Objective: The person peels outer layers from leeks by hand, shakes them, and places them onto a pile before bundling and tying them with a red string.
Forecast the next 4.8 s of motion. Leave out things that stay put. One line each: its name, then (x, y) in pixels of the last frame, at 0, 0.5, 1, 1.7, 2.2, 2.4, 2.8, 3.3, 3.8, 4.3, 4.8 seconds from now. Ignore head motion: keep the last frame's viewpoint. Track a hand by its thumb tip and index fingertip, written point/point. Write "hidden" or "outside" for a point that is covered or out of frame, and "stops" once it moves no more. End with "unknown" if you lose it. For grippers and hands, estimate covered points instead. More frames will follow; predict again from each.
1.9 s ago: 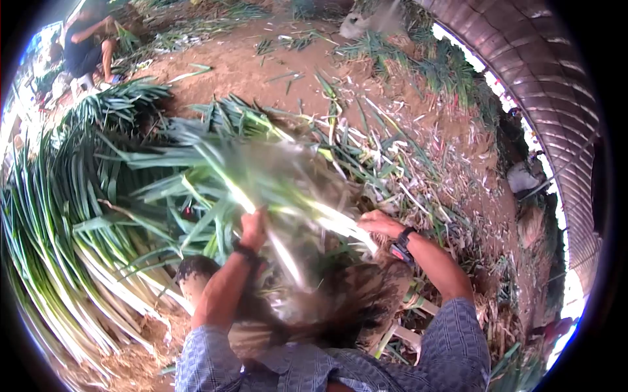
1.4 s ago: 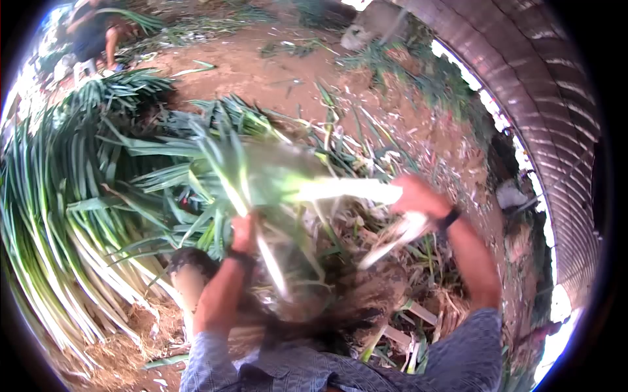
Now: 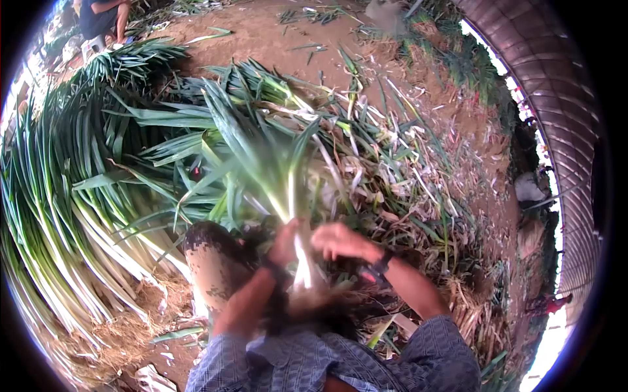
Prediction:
leek with long white stem: (279, 204) (281, 205) (280, 203) (269, 195) (298, 198) (319, 203) (309, 225) (261, 205) (28, 251) (34, 248) hidden
leek with long white stem: (293, 196) (295, 201) (292, 197) (280, 193) (311, 197) (328, 201) (313, 227) (302, 180) (36, 245) (45, 249) hidden
peeled leek leaf: hidden hidden (331, 207) (358, 256) (487, 228) hidden hidden hidden hidden hidden hidden
left hand: (297, 220)/(306, 222) (290, 221)/(299, 222) (289, 215)/(298, 217) (283, 208)/(288, 206) (314, 212)/(316, 213) (327, 218)/(325, 222) (309, 285)/(307, 271) (257, 300)/(240, 265) (59, 273)/(52, 271) (70, 283)/(54, 283) (163, 180)/(166, 173)
right hand: (313, 239)/(316, 245) (319, 199)/(321, 199) (334, 206)/(333, 210) (380, 289)/(376, 292) (394, 236)/(389, 228) (342, 197)/(312, 193) (296, 228)/(292, 229) (276, 223)/(282, 181) (253, 224)/(256, 194) (312, 215)/(315, 209) (343, 188)/(346, 186)

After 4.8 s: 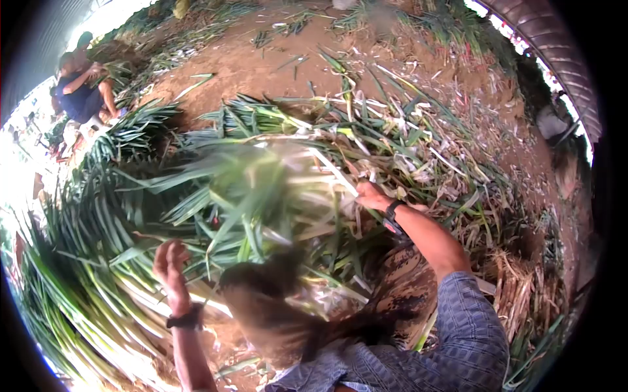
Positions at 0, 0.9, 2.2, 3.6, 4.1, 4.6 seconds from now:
slender straight leek: hidden (334, 124) (258, 122) (259, 129) (211, 159) (182, 131)
left hand: (173, 249)/(176, 241) (332, 168)/(318, 154) (266, 145)/(286, 156) (274, 143)/(276, 142) (222, 150)/(230, 161) (243, 156)/(251, 162)
right hand: (355, 199)/(358, 195) (324, 169)/(317, 162) (272, 139)/(274, 141) (268, 136)/(272, 140) (366, 89)/(368, 90) (304, 132)/(304, 124)

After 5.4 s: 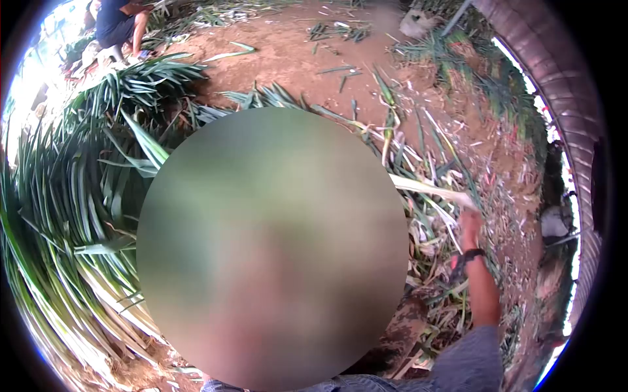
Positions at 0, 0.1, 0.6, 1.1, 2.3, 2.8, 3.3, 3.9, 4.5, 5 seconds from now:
slender straight leek: (162, 160) (218, 226) (215, 185) (234, 214) (297, 290) (288, 273) (305, 255) (319, 304) (335, 325) (291, 281)
thick leafy leek: hidden (298, 220) (298, 220) (284, 219) (318, 264) (303, 256) (317, 254) (329, 290) (342, 308) (302, 276)
long pale leek leaf: (422, 187) (408, 201) hidden hidden hidden hidden hidden hidden hidden hidden
left hand: (250, 226)/(257, 234) (248, 225)/(254, 236) (250, 214)/(258, 224) (259, 223)/(265, 235) (306, 258)/(310, 243) (294, 243)/(291, 229) (317, 243)/(315, 234) (331, 309)/(332, 298) (333, 316)/(342, 307) (300, 269)/(302, 263)
right hand: (465, 209)/(463, 210) (483, 216)/(498, 215) (301, 191)/(297, 168) (318, 243)/(320, 230) (352, 359)/(349, 351) (338, 342)/(336, 312) (333, 376)/(331, 364) (360, 306)/(368, 283) (350, 345)/(351, 343) (460, 344)/(461, 337)

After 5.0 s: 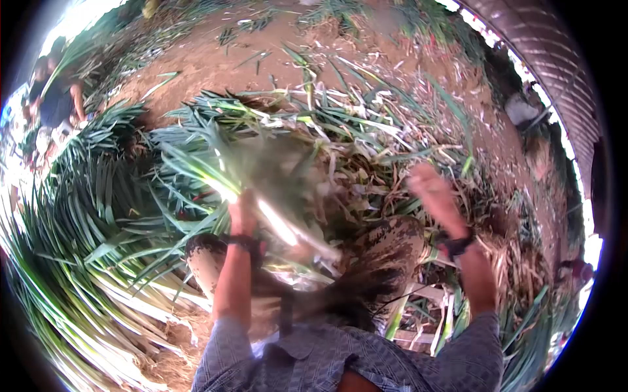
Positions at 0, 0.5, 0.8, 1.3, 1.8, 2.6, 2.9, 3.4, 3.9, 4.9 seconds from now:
slender straight leek: (240, 199) (245, 208) (269, 210) (247, 195) (285, 205) (55, 310) (53, 342) (60, 311) hidden hidden
thick leafy leek: (255, 201) (261, 198) (279, 209) (258, 199) (293, 204) (57, 290) (55, 334) (69, 308) hidden hidden
left hand: (248, 191)/(250, 189) (239, 183)/(245, 183) (280, 218)/(286, 214) (251, 191)/(255, 191) (291, 240)/(286, 239) (110, 339)/(98, 331) (89, 368)/(82, 369) (94, 327)/(87, 327) (259, 208)/(272, 200) (229, 171)/(236, 174)
right hand: (409, 184)/(410, 180) (300, 257)/(294, 243) (294, 256)/(288, 234) (345, 297)/(337, 297) (316, 214)/(306, 210) (118, 353)/(77, 302) (212, 262)/(204, 236) (286, 186)/(285, 182) (264, 178)/(250, 165) (235, 189)/(233, 171)

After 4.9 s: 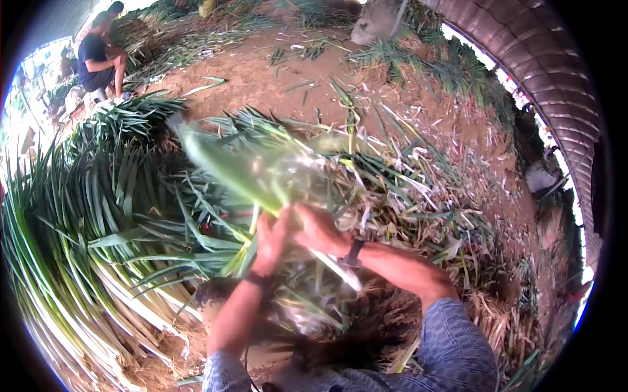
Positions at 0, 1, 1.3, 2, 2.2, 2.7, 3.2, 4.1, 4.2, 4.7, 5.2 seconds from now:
leek with yellowed outer leaves: (275, 208) (180, 226) (198, 207) (217, 207) (248, 211) (237, 220) (232, 220) (243, 224) (230, 220) (237, 218) (245, 215)
leek with broad green leaves: hidden hidden (249, 181) (297, 128) (290, 153) (244, 231) (239, 232) (249, 233) (238, 229) (247, 220) (257, 210)
left hand: (287, 207)/(290, 210) (189, 204)/(202, 212) (212, 199)/(225, 207) (236, 193)/(242, 201) (270, 198)/(272, 191) (234, 202)/(236, 205) (233, 205)/(233, 210) (248, 205)/(248, 211) (235, 201)/(237, 205) (241, 207)/(245, 206) (263, 212)/(265, 217)
right hand: (287, 225)/(289, 206) (382, 220)/(383, 213) (301, 193)/(288, 183) (291, 129)/(293, 123) (275, 144)/(276, 143) (300, 285)/(296, 300) (430, 263)/(427, 246) (308, 312)/(317, 313) (328, 315)/(332, 317) (260, 230)/(247, 222) (344, 189)/(350, 195)

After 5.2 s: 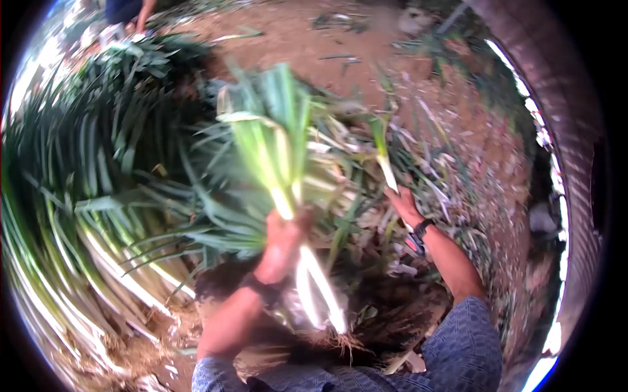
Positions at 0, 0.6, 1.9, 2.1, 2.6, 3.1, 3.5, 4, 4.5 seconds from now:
leek with yellowed outer leaves: (285, 208) (330, 271) (326, 275) (327, 273) (329, 282) (325, 280) (330, 278) (340, 286) (314, 286)
leek with broad green leaves: (297, 201) (337, 256) (336, 264) (331, 263) (337, 274) (334, 275) (341, 272) (343, 279) (311, 269)
peeled leek leaf: hidden hidden (388, 271) (436, 289) (489, 265) hidden hidden hidden hidden
left hand: (310, 209)/(308, 213) (340, 272)/(346, 262) (334, 277)/(337, 276) (339, 270)/(339, 272) (343, 289)/(343, 286) (339, 292)/(338, 286) (342, 288)/(345, 281) (352, 296)/(350, 296) (329, 280)/(328, 281)
right hand: (385, 188)/(388, 195) (344, 268)/(344, 258) (388, 278)/(390, 275) (430, 297)/(431, 293) (450, 258)/(452, 252) (342, 248)/(340, 247) (479, 271)/(480, 265) (375, 265)/(372, 264) (413, 256)/(402, 248)

